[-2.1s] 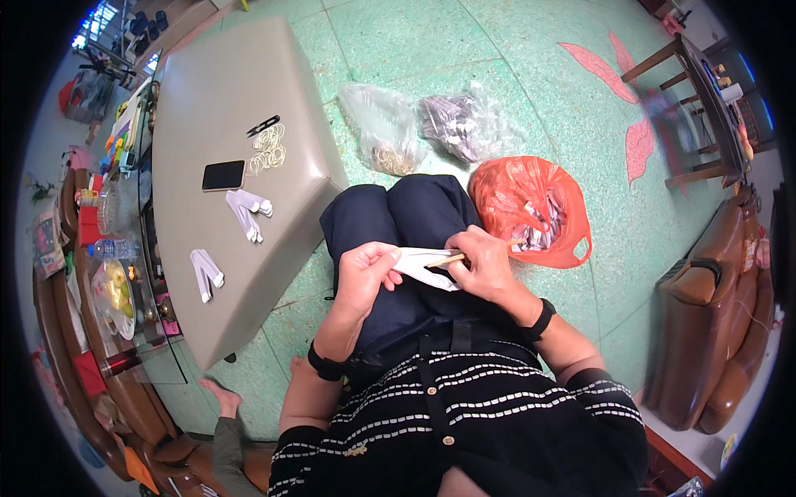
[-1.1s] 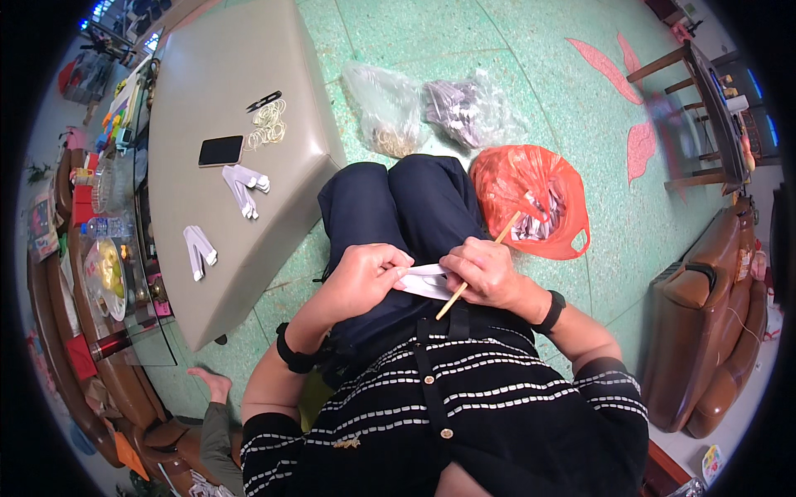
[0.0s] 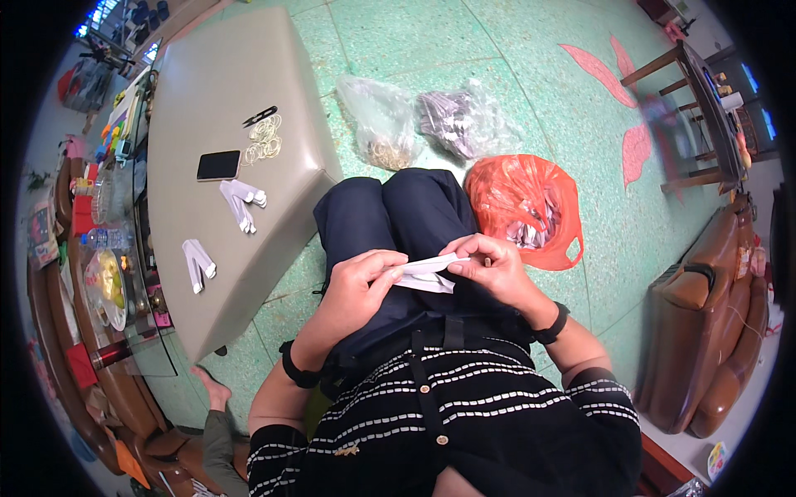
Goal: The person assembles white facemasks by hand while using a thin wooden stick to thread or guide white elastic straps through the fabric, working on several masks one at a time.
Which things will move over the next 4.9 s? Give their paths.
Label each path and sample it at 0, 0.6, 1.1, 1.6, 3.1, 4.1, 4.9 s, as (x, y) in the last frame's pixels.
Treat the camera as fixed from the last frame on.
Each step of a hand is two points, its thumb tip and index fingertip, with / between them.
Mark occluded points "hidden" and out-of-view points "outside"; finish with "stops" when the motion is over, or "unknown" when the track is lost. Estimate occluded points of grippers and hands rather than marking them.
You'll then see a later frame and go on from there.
white V-shaped fabric piece: (422, 272) (418, 271) (419, 273) (419, 273) (415, 236) (408, 208) (416, 223)
thin wooden stick: (483, 260) (477, 262) (476, 262) (479, 258) hidden hidden (459, 220)
left hand: (395, 269)/(401, 263) (397, 263)/(403, 257) (403, 264)/(405, 259) (415, 262)/(419, 255) (413, 231)/(413, 225) (394, 213)/(399, 212) (411, 234)/(406, 217)
right hand: (453, 267)/(457, 262) (449, 261)/(460, 264) (446, 263)/(455, 266) (444, 263)/(458, 266) (444, 256)/(450, 259) (435, 220)/(436, 199) (426, 229)/(433, 230)

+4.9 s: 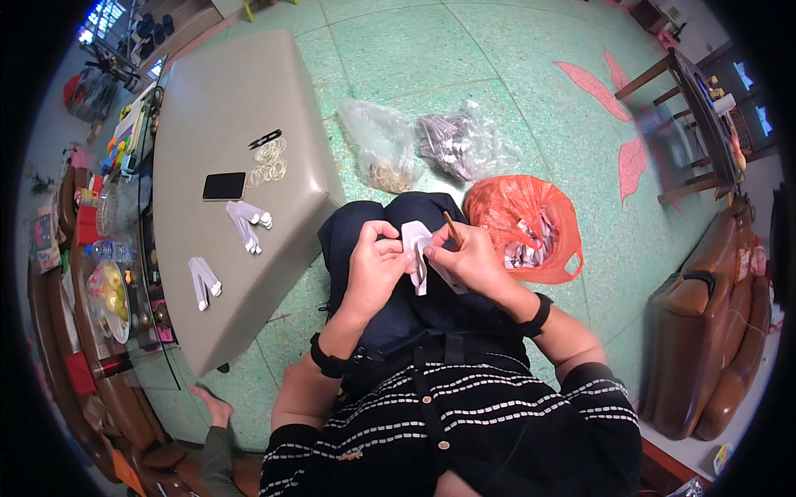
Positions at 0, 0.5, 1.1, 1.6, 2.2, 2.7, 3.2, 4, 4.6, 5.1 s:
white V-shaped fabric piece: (417, 245) (415, 245) (412, 242) (420, 240) (425, 255) (429, 240) (427, 244) (432, 241) (432, 238) (426, 241)
thin wooden stick: (458, 241) (453, 239) (444, 235) (456, 229) (455, 247) (462, 242) (452, 239) (454, 258) stops
left hand: (412, 255)/(408, 239) (414, 253)/(409, 254) (414, 252)/(406, 251) (409, 247)/(413, 240) (418, 274)/(426, 267) (414, 258)/(414, 248) (414, 251)/(410, 250) (410, 251)/(404, 253) (401, 249)/(396, 242) (398, 246)/(390, 247)
right hand: (427, 251)/(434, 251) (424, 248)/(434, 249) (426, 247)/(435, 244) (422, 239)/(425, 238) (423, 255)/(433, 253) (429, 237)/(440, 236) (424, 240)/(425, 244) (427, 239)/(430, 246) (432, 233)/(432, 239) (424, 236)/(424, 240)

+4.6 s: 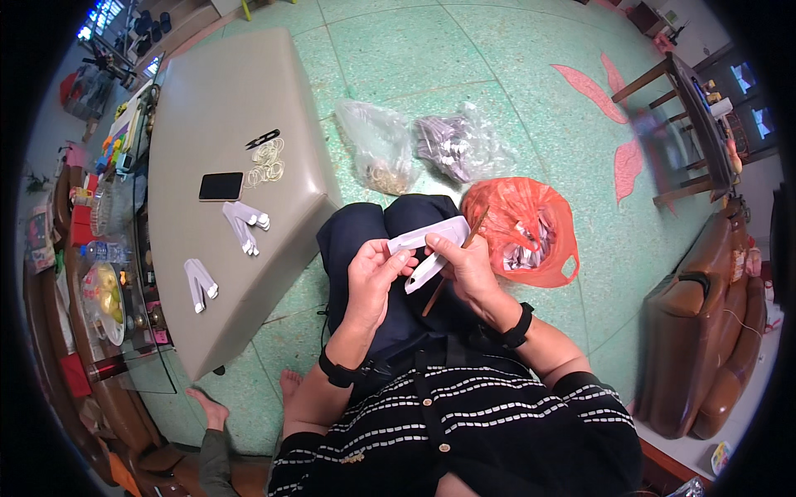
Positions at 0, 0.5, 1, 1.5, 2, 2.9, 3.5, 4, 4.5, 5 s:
white V-shaped fabric piece: (434, 241) (428, 244) (410, 256) (405, 262) (402, 262) (400, 264) (396, 267) (393, 270) stops
thin wooden stick: (455, 261) (451, 261) (442, 246) (446, 276) (447, 272) (452, 276) (454, 272) (450, 277) (443, 273) (434, 273)
left hand: (403, 252)/(398, 244) (399, 248)/(391, 249) (407, 265)/(406, 261) (408, 263)/(411, 258) (408, 263)/(412, 263) (405, 267)/(407, 272) (402, 267)/(406, 269) (404, 272)/(405, 273) (392, 265)/(403, 273) (403, 274)/(399, 277)
right hand: (434, 236)/(433, 242) (426, 239)/(425, 242) (412, 257)/(421, 264) (421, 270)/(422, 278) (419, 269)/(417, 278) (423, 280)/(428, 283) (421, 270)/(419, 268) (417, 281)/(419, 274) (412, 283)/(421, 290) (415, 280)/(424, 278)

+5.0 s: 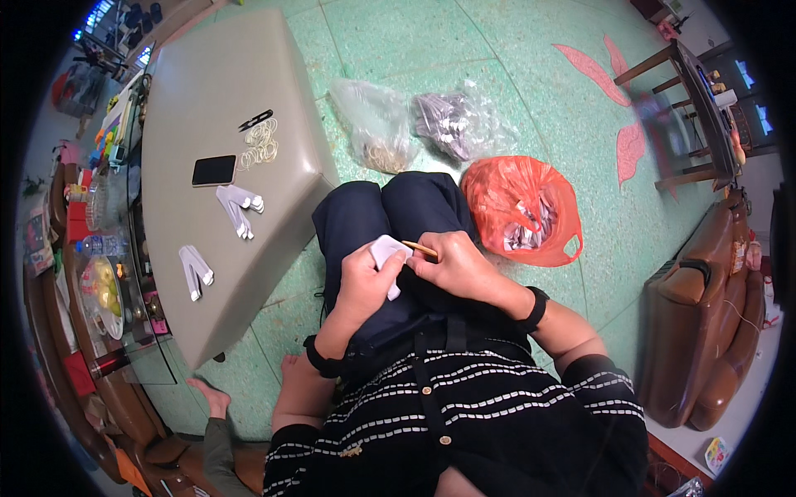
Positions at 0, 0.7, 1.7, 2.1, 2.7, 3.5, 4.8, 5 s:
white V-shaped fabric piece: (389, 252) (380, 243) (372, 233) (372, 230) (374, 224) (376, 235) (389, 238) (376, 232)
thin wooden stick: (434, 253) (441, 245) (439, 244) (432, 244) (436, 248) (445, 257) (428, 234) (443, 247)
left hand: (401, 255)/(397, 257) (391, 247)/(395, 244) (385, 241)/(389, 238) (388, 240)/(391, 236) (390, 238)/(389, 234) (369, 214)/(377, 220) (388, 238)/(397, 240) (377, 227)/(384, 230)
right hand: (414, 261)/(423, 258) (409, 258)/(422, 259) (406, 259)/(417, 262) (403, 259)/(419, 260) (406, 262)/(411, 267) (415, 262)/(424, 275) (403, 246)/(404, 256) (411, 256)/(410, 263)

